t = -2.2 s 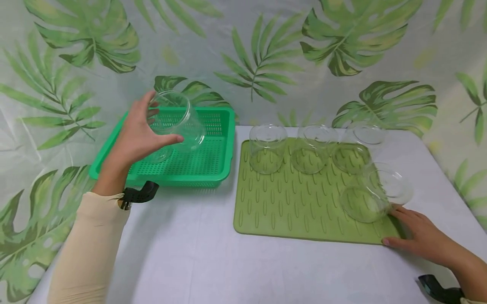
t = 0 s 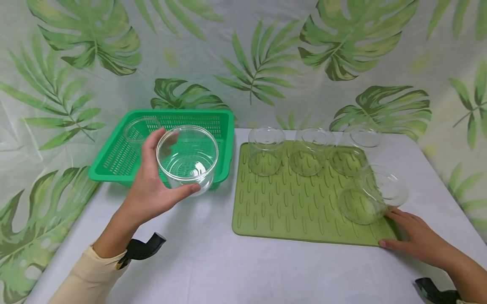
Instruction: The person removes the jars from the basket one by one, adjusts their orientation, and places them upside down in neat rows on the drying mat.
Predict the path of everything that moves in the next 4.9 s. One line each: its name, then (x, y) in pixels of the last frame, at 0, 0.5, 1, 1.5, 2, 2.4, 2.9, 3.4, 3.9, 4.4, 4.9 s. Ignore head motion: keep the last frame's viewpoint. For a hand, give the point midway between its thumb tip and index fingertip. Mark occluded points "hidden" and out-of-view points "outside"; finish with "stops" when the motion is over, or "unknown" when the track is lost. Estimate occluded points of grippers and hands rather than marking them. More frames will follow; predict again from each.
clear plastic jar: (189, 161) (209, 163) (221, 172) (232, 178) (250, 188) (261, 192) (263, 193) (264, 198) (260, 187) (264, 185) (267, 186)
left hand: (187, 158) (208, 164) (225, 173) (236, 178) (253, 186) (265, 190) (267, 192) (267, 195) (249, 186) stops
right hand: (384, 225) (384, 226) (384, 226) (416, 211) (373, 184) (296, 188) (270, 194) (268, 200) (287, 186) (293, 184) (294, 188)

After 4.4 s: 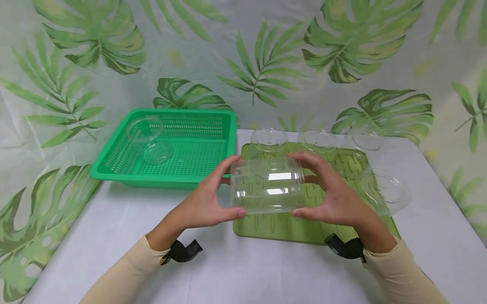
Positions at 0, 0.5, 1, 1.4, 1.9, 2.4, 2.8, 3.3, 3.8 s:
clear plastic jar: (266, 186) (270, 187) (266, 187) (265, 185) (263, 186) (265, 184) (269, 183) (282, 183) (300, 183)
left hand: (248, 183) (252, 185) (266, 184) (268, 183) (268, 185) (270, 183) (275, 181) (288, 178) (307, 175)
right hand: (296, 185) (297, 189) (281, 197) (277, 197) (311, 228) (393, 248) (395, 222) (388, 225) (387, 227)

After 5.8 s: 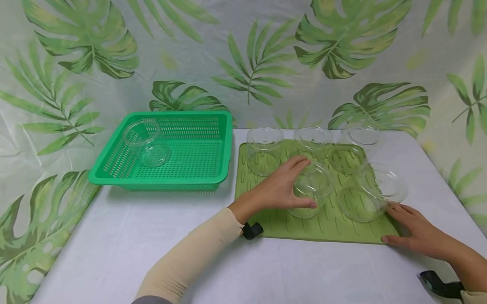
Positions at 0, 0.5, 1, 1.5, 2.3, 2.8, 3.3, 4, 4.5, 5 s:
left hand: (316, 181) (316, 180) (281, 205) (269, 208) (253, 198) (197, 151) (144, 123) (145, 133) (148, 133) (146, 129)
right hand: (386, 221) (386, 220) (386, 219) (385, 218) (415, 200) (396, 218) (390, 226) stops

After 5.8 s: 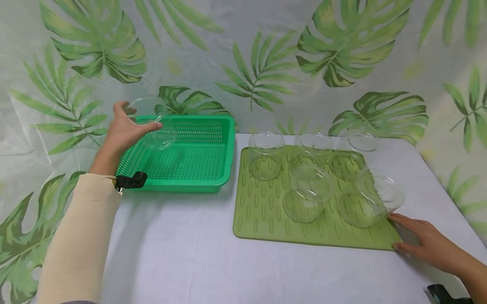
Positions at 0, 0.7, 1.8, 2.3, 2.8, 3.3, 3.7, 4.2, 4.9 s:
clear plastic jar: (152, 123) (148, 119) (194, 153) (218, 169) (236, 189) (244, 196) (247, 195) (249, 192) (260, 186)
left hand: (149, 110) (143, 107) (195, 148) (221, 169) (240, 189) (247, 192) (250, 194) (251, 190) (264, 183)
right hand: (387, 230) (389, 230) (387, 229) (389, 230) (389, 230) (389, 230) (395, 227) (433, 189) (321, 159)

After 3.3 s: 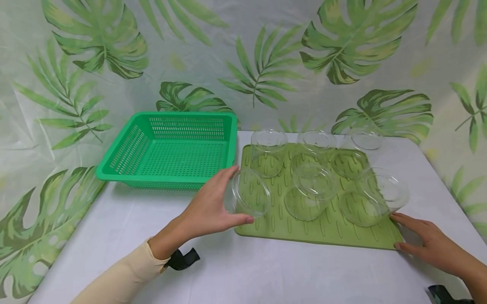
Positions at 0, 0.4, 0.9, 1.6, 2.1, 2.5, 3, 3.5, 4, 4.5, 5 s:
clear plastic jar: (247, 194) (250, 193) (252, 190) (263, 183) (264, 183) (264, 184) (261, 186) (255, 184) (252, 184) (251, 181) (248, 179)
left hand: (249, 190) (252, 192) (254, 188) (266, 181) (266, 181) (266, 181) (261, 183) (251, 184) (244, 185) (236, 183) (232, 173)
right hand: (391, 229) (397, 227) (438, 189) (325, 158) (271, 183) (262, 184) (260, 188) (267, 187) (272, 185) (275, 179) (277, 179)

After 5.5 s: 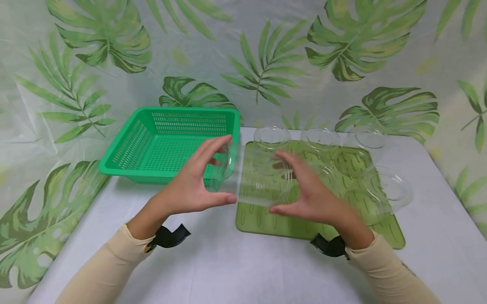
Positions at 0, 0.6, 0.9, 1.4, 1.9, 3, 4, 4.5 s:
clear plastic jar: (247, 175) (242, 177) (241, 177) (246, 177) (242, 175) (249, 179) (267, 185) (268, 187)
left hand: (240, 167) (240, 174) (240, 174) (246, 174) (244, 171) (251, 176) (273, 181) (276, 184)
right hand: (273, 181) (261, 189) (261, 189) (316, 218) (391, 235) (389, 223) stops

